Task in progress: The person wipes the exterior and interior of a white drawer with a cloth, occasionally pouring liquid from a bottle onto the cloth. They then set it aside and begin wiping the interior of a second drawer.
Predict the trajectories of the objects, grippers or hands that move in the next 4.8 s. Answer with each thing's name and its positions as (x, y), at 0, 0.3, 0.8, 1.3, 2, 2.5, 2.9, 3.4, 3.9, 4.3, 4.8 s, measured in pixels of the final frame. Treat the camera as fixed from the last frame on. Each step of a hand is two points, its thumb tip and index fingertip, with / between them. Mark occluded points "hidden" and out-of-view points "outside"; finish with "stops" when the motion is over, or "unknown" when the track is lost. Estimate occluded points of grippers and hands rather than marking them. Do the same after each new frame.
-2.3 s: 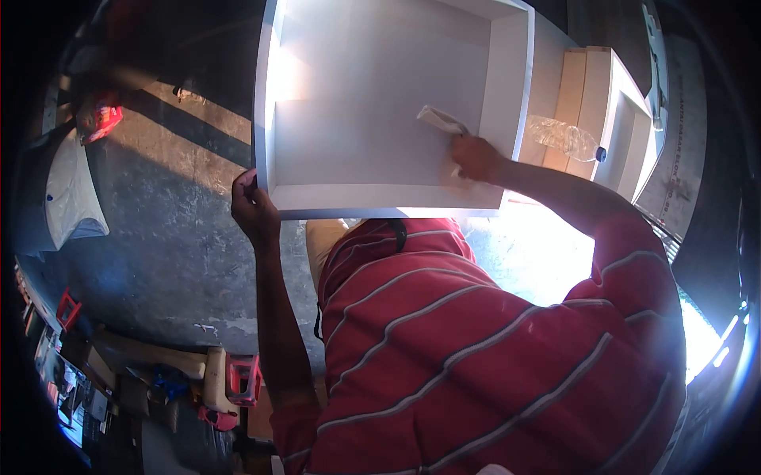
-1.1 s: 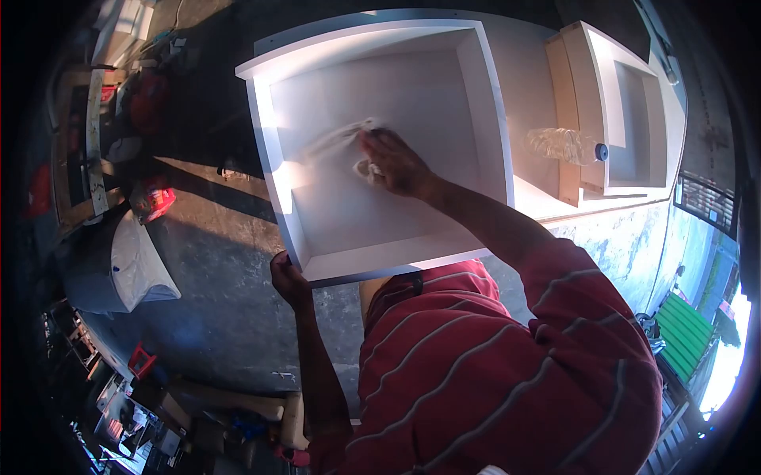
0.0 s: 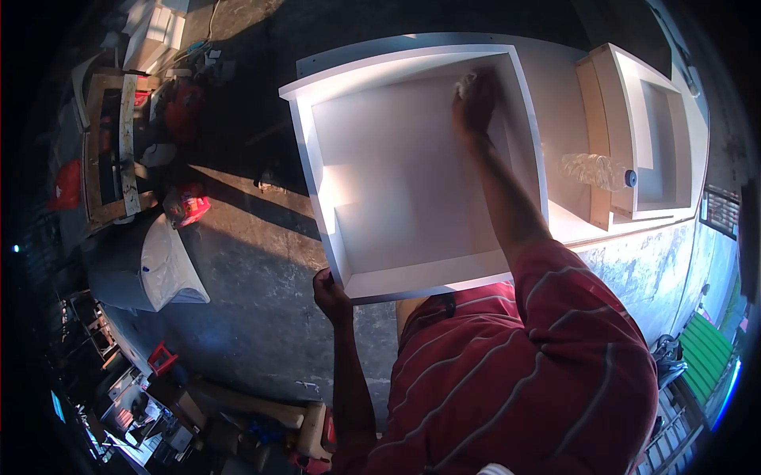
white wiping cloth: (466, 85) (353, 109) (332, 103) (373, 258) (321, 229) (295, 125) (301, 165) (327, 154) (343, 222) (354, 254) (361, 265)
white wooden drawer: (419, 172) (420, 171) (419, 172) (418, 171) (419, 172) (417, 168) (417, 170) (416, 171) (423, 182) (423, 185) (414, 187)
right hand: (453, 85)/(472, 69) (348, 120)/(349, 97) (336, 115)/(324, 109) (366, 246)/(356, 245) (331, 241)/(311, 237) (301, 128)/(286, 122) (314, 168)/(294, 171) (338, 145)/(328, 139) (352, 233)/(348, 233) (365, 262)/(358, 263) (371, 274)/(357, 268)

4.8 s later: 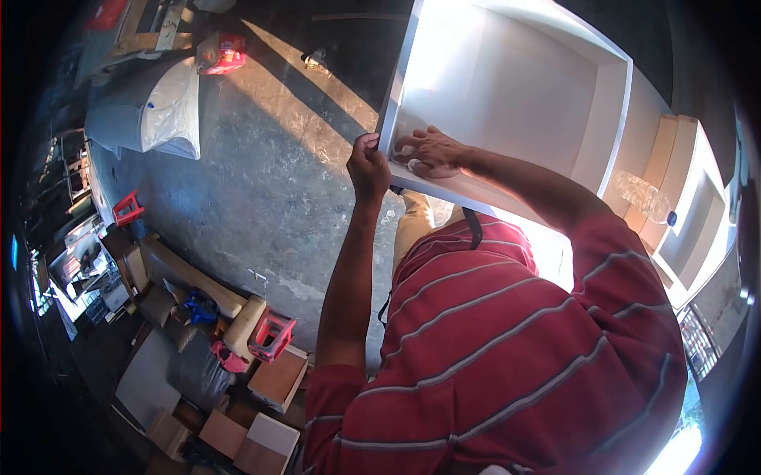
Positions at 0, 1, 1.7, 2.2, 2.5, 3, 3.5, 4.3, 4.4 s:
white wiping cloth: (407, 154) (414, 156) (439, 133) (446, 132) (440, 130) (452, 119) (492, 55) (477, 40) (425, 104)
white wooden drawer: (504, 107) (497, 91) (497, 97) (501, 107) (503, 108) (502, 107) (501, 104) (507, 99) (507, 96)
right hand: (414, 167)/(400, 157) (419, 154)/(408, 149) (411, 160)/(407, 161) (420, 162)/(411, 160) (415, 152)/(408, 147) (419, 133)/(412, 130) (491, 72)/(495, 55) (462, 75)/(465, 57) (445, 121)/(436, 118)

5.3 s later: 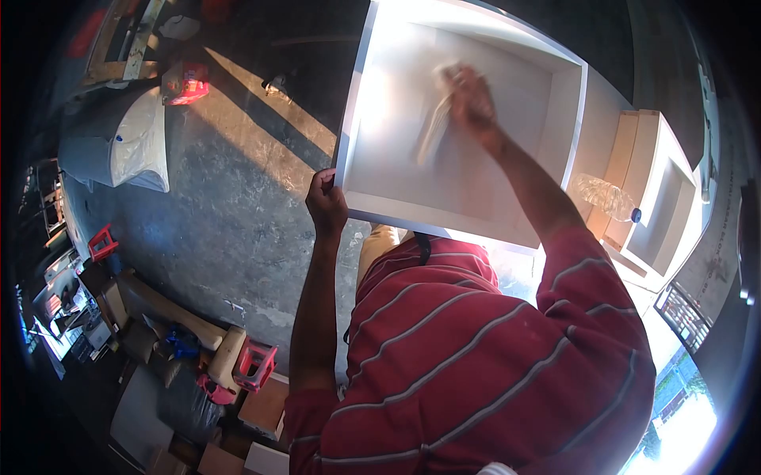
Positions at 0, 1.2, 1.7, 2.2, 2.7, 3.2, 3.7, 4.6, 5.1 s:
white wiping cloth: (440, 104) (386, 155) (385, 112) (428, 94) (383, 44) (533, 73) (527, 72) (461, 203) (359, 180)
left hand: (332, 184)/(334, 169) (335, 166)/(330, 165) (336, 166)/(332, 165) (337, 168)/(334, 167) (335, 170)/(333, 167) (334, 169)/(333, 166) (333, 168)/(330, 166) (336, 170)/(333, 165) (329, 171)/(330, 166)
right hand: (446, 97)/(436, 80) (392, 163)/(379, 149) (389, 119)/(383, 114) (432, 104)/(428, 83) (391, 49)/(385, 32) (532, 67)/(543, 62) (520, 78)/(528, 63) (464, 204)/(462, 205) (366, 160)/(363, 162)

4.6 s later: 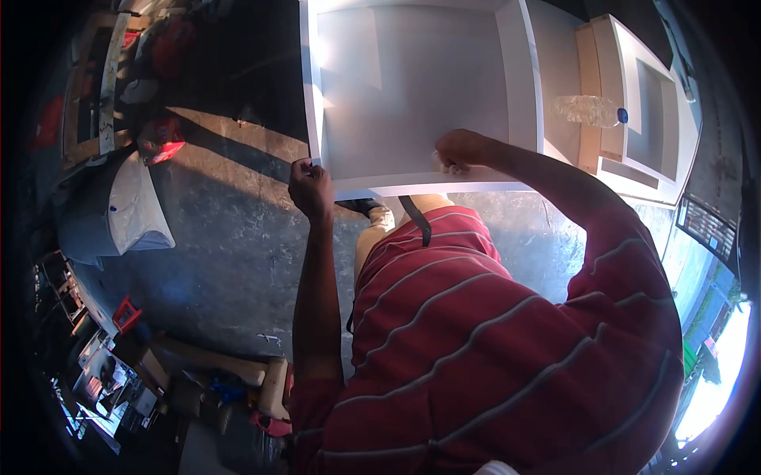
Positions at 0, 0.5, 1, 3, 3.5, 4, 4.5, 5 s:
white wiping cloth: (447, 162) (338, 166) (334, 115) (458, 18) (321, 29) (347, 66) outside (443, 14)
right hand: (450, 161)/(449, 163) (340, 145)/(337, 149) (340, 119)/(333, 116) (445, 17)/(449, 7) (330, 29)/(325, 25) (350, 70)/(341, 59) outside (442, 14)/outside

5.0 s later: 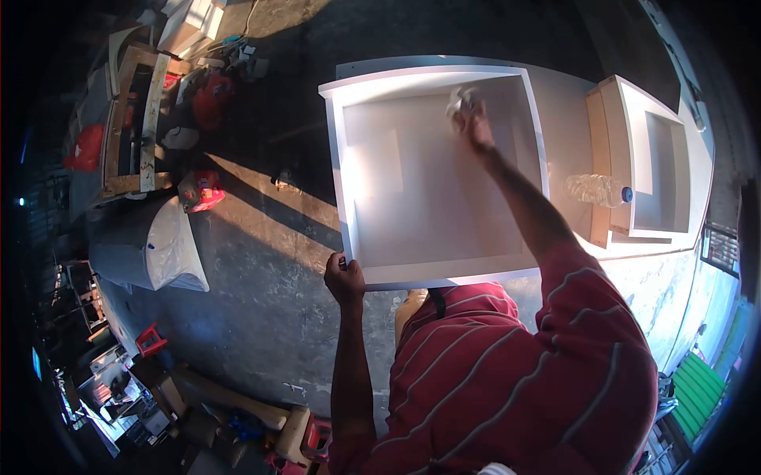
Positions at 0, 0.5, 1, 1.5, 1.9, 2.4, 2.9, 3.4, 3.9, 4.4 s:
white wiping cloth: (461, 104) (499, 59) (539, 151) (544, 174) (545, 240) (517, 253) (526, 284) (405, 271) (368, 247) (394, 253)
left hand: (349, 259)/(347, 252) (349, 261)/(346, 254) (346, 256)/(342, 251) (348, 252)/(344, 248) (349, 248)/(342, 247) (345, 236)/(339, 238) (337, 236)/(335, 231) (341, 276)/(340, 265) (351, 279)/(349, 270) (349, 278)/(348, 269)
right hand: (461, 105)/(465, 89) (499, 58)/(510, 57) (540, 155)/(543, 149) (542, 176)/(543, 180) (550, 241)/(547, 241) (500, 267)/(501, 256) (528, 294)/(527, 286) (416, 268)/(409, 260) (372, 243)/(370, 243) (405, 257)/(397, 257)

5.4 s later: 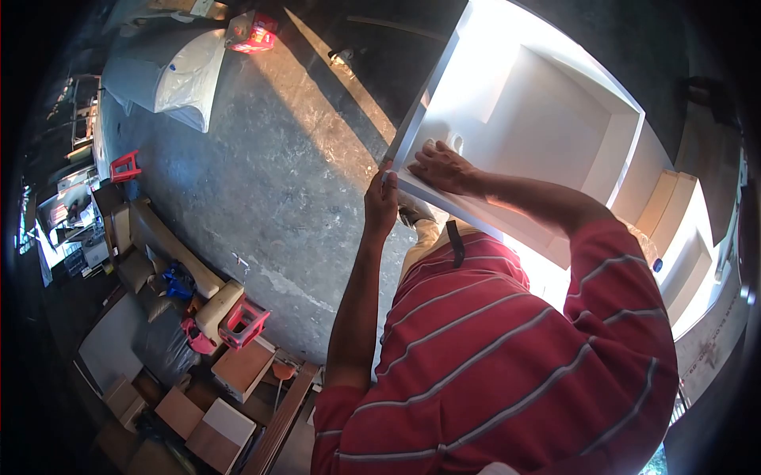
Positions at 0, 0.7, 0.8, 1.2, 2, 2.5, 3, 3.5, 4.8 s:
white wiping cloth: (433, 146) (458, 148) (456, 143) (456, 149) (454, 149) (463, 135) (455, 111) (456, 135) (530, 71)
left hand: (392, 170)/(391, 161) (392, 169)/(392, 160) (392, 170)/(391, 161) (393, 170)/(392, 161) (392, 170)/(392, 161) (392, 171)/(391, 161) (409, 173)/(393, 160) stops
right hand: (424, 174)/(419, 169) (426, 165)/(418, 159) (427, 166)/(418, 160) (427, 165)/(416, 160) (427, 169)/(413, 164) (452, 114)/(436, 103) (459, 96)/(446, 88) (471, 116)/(460, 104) (533, 76)/(552, 72)

